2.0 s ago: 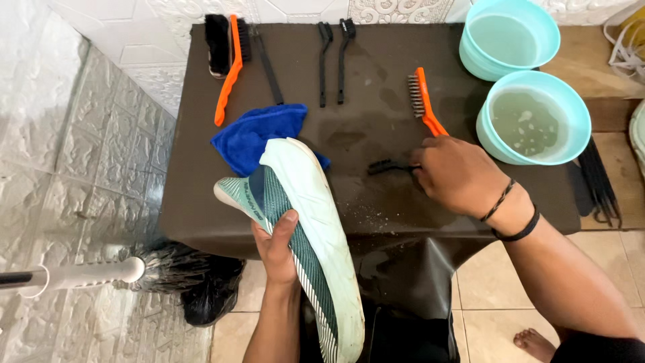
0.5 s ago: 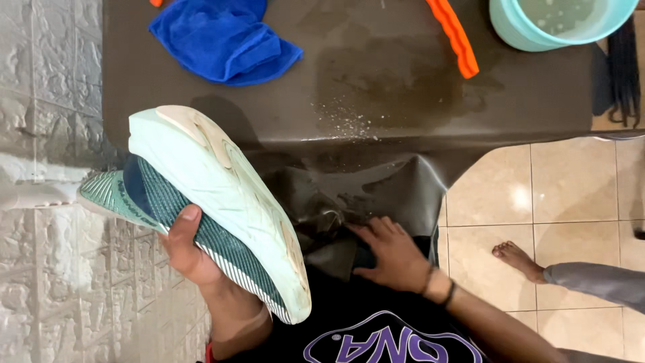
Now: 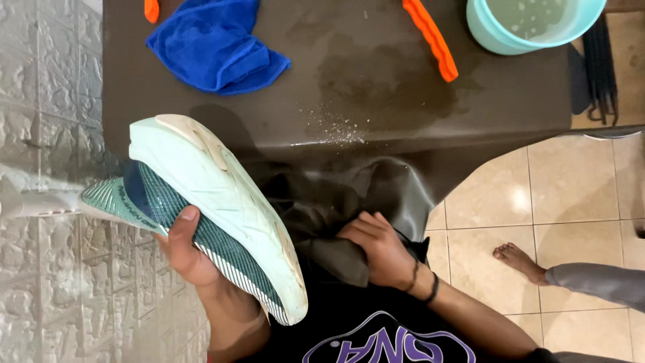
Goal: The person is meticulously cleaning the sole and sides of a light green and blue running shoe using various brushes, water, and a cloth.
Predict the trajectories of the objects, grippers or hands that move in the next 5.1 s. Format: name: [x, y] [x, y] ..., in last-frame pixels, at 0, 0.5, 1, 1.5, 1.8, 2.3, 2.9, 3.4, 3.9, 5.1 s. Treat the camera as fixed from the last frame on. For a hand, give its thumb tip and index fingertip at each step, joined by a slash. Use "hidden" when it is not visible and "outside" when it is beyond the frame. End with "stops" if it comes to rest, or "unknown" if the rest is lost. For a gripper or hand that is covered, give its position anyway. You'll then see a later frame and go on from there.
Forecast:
light green and blue running shoe: [212, 217] [221, 208] [221, 204] [223, 207] [216, 208] [219, 210] [217, 211] [214, 203] [261, 164] [191, 208]
blue microfiber cloth: [215, 48] [215, 48] [215, 48] [215, 48] [215, 48] [215, 48] [215, 48] [212, 43] [333, 194] [181, 42]
dark brown vinyl table cover: [348, 121] [351, 121] [350, 117] [351, 113] [351, 113] [349, 112] [352, 83] stops
left hand: [191, 208]/[165, 161] [203, 210]/[173, 166] [206, 200]/[174, 157] [206, 191]/[177, 152] [195, 196]/[164, 158] [203, 207]/[177, 159] [208, 201]/[185, 157] [200, 177]/[174, 153] [272, 149]/[263, 174] [152, 195]/[93, 157]
right hand: [334, 259]/[338, 243] [362, 280]/[359, 260] [409, 277]/[392, 264] [330, 261]/[324, 246] [290, 262]/[293, 265] [297, 243]/[297, 238] [320, 217]/[313, 206] [240, 64]/[216, 40] [325, 225]/[332, 194] [197, 74]/[197, 9]

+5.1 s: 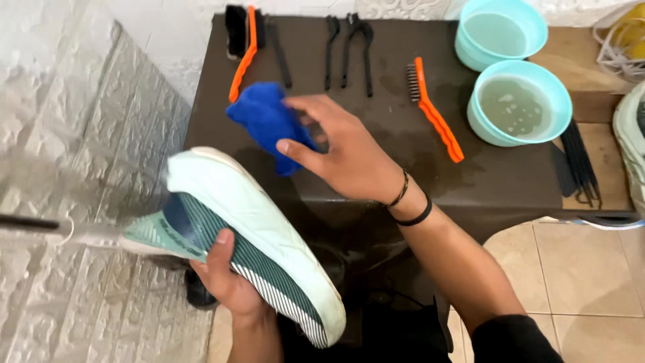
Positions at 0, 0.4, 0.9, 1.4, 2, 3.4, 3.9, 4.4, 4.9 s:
light green and blue running shoe: [252, 242] [299, 226] [325, 202] [333, 204] [335, 201] [342, 205] [340, 205] [345, 204] [337, 202]
orange-handled wire brush: [429, 109] [424, 102] [454, 70] [520, 43] [559, 97] [394, 125] [386, 142] [388, 119] [400, 120]
left hand: [228, 227]/[189, 195] [288, 198]/[271, 171] [315, 164]/[314, 151] [322, 163]/[316, 146] [337, 154]/[340, 150] [353, 156]/[356, 163] [346, 159]/[348, 164] [352, 157]/[344, 172] [341, 156]/[345, 154]
right hand: [281, 144]/[285, 105] [423, 133]/[432, 102] [456, 100]/[462, 72] [530, 49]/[528, 41] [570, 113]/[577, 94] [366, 130]/[386, 132] [356, 163]/[369, 164] [384, 103]/[402, 110] [406, 109]/[417, 113]

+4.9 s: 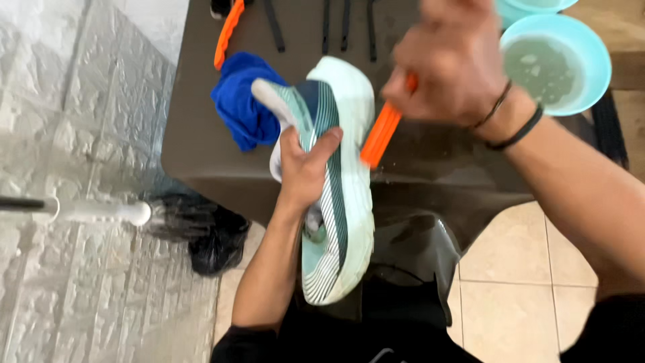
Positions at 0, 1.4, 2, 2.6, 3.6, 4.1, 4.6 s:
light green and blue running shoe: [333, 179] [312, 182] [312, 185] [319, 188] [243, 226] [274, 212] [325, 198]
blue microfiber cloth: [244, 101] [244, 101] [244, 101] [244, 101] [244, 101] [319, 178] [387, 219]
orange-handled wire brush: [405, 86] [402, 123] [405, 121] [402, 128] [395, 89] stops
left hand: [338, 128]/[342, 125] [301, 127]/[291, 143] [297, 128]/[288, 146] [308, 132]/[300, 147] [208, 209]/[187, 178] [264, 195]/[254, 168] [348, 195]/[348, 197]
right hand: [414, 72]/[427, 76] [394, 115]/[404, 123] [395, 112]/[408, 127] [395, 117]/[405, 135] [269, 100]/[288, 68] [324, 192]/[331, 160] [364, 222]/[391, 207]

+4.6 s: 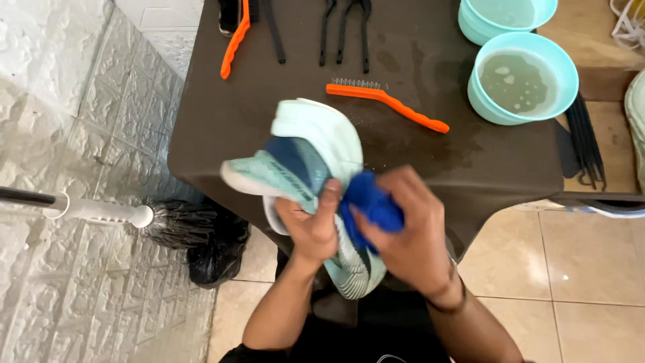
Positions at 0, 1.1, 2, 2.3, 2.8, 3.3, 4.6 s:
light green and blue running shoe: [314, 187] [275, 194] [280, 179] [281, 178] [287, 178] [303, 174] [298, 174]
blue microfiber cloth: [371, 207] [360, 161] [334, 142] stops
small black detail brush: [342, 26] [342, 26] [342, 26] [335, 5] outside [542, 15] [404, 161]
left hand: [335, 184]/[335, 186] [263, 169]/[242, 127] [267, 144]/[266, 126] [267, 142]/[267, 127] [275, 144]/[268, 130] [296, 142]/[291, 130] [300, 141]/[289, 148]
right hand: [349, 208]/[374, 194] [365, 165]/[362, 148] [334, 31]/[340, 20] [340, 18]/outside outside [558, 24]/[547, 15] [426, 177]/[415, 166]

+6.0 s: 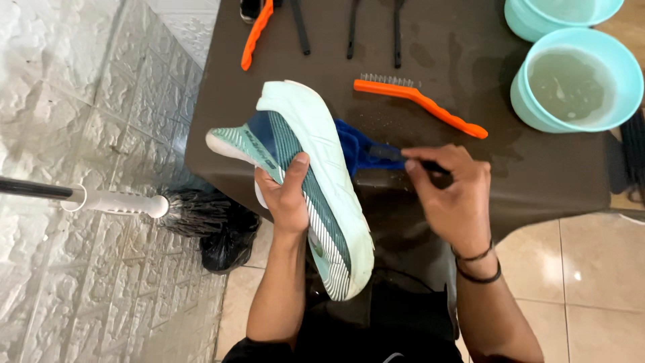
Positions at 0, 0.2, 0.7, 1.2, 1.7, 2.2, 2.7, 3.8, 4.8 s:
light green and blue running shoe: [312, 187] [312, 184] [289, 188] [247, 237] [297, 220] [349, 191] [351, 191] [358, 194] [367, 196]
blue microfiber cloth: [361, 151] [361, 151] [361, 151] [271, 132] [233, 110] stops
small black detail brush: [408, 159] [373, 142] [403, 138] [274, 111] [429, 63] [590, 93] [586, 101] [498, 130] [408, 165]
left hand: [306, 153]/[287, 140] [315, 142]/[271, 142] [281, 153]/[262, 133] [221, 230]/[196, 194] [286, 186]/[284, 162] [344, 141]/[344, 126] [349, 138]/[337, 127] [361, 138]/[365, 132] [380, 147]/[373, 170]
right hand: [410, 163]/[403, 155] [381, 147]/[372, 139] [401, 144]/[394, 135] [272, 125]/[290, 128] [456, 81]/[441, 61] [620, 119]/[603, 92] [619, 123]/[602, 101] [515, 137]/[514, 124] [405, 167]/[416, 159]

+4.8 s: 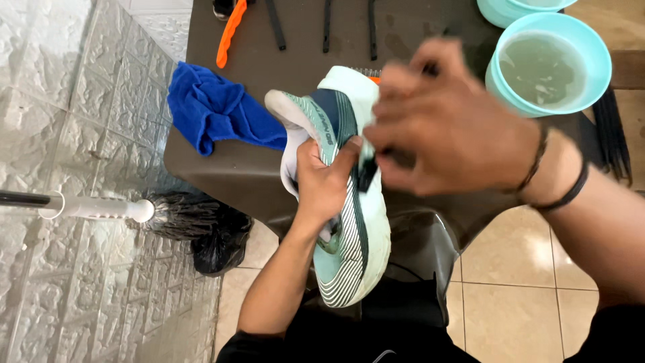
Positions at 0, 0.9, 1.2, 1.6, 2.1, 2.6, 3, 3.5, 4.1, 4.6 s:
light green and blue running shoe: [345, 187] [347, 188] [336, 184] [328, 184] [322, 186] [320, 187] [322, 187] [319, 186] [323, 186] [325, 186]
small black detail brush: [381, 153] [395, 144] [407, 162] [412, 168] [415, 155] [410, 151] [384, 180] [405, 149] [391, 154] [393, 157]
left hand: [355, 138]/[349, 161] [355, 140]/[362, 134] [336, 139]/[342, 139] [324, 140]/[323, 123] [315, 127]/[305, 144] [308, 127]/[293, 145] [311, 126]/[292, 140] [313, 121]/[293, 134] [315, 130]/[298, 148] [324, 132]/[308, 150]
right hand: [379, 156]/[389, 148] [398, 140]/[401, 145] [407, 161]/[409, 161] [415, 169]/[415, 167] [415, 160]/[416, 156] [406, 155]/[407, 151] [384, 182]/[383, 180] [408, 151]/[404, 147] [391, 156]/[390, 153] [391, 161]/[389, 155]

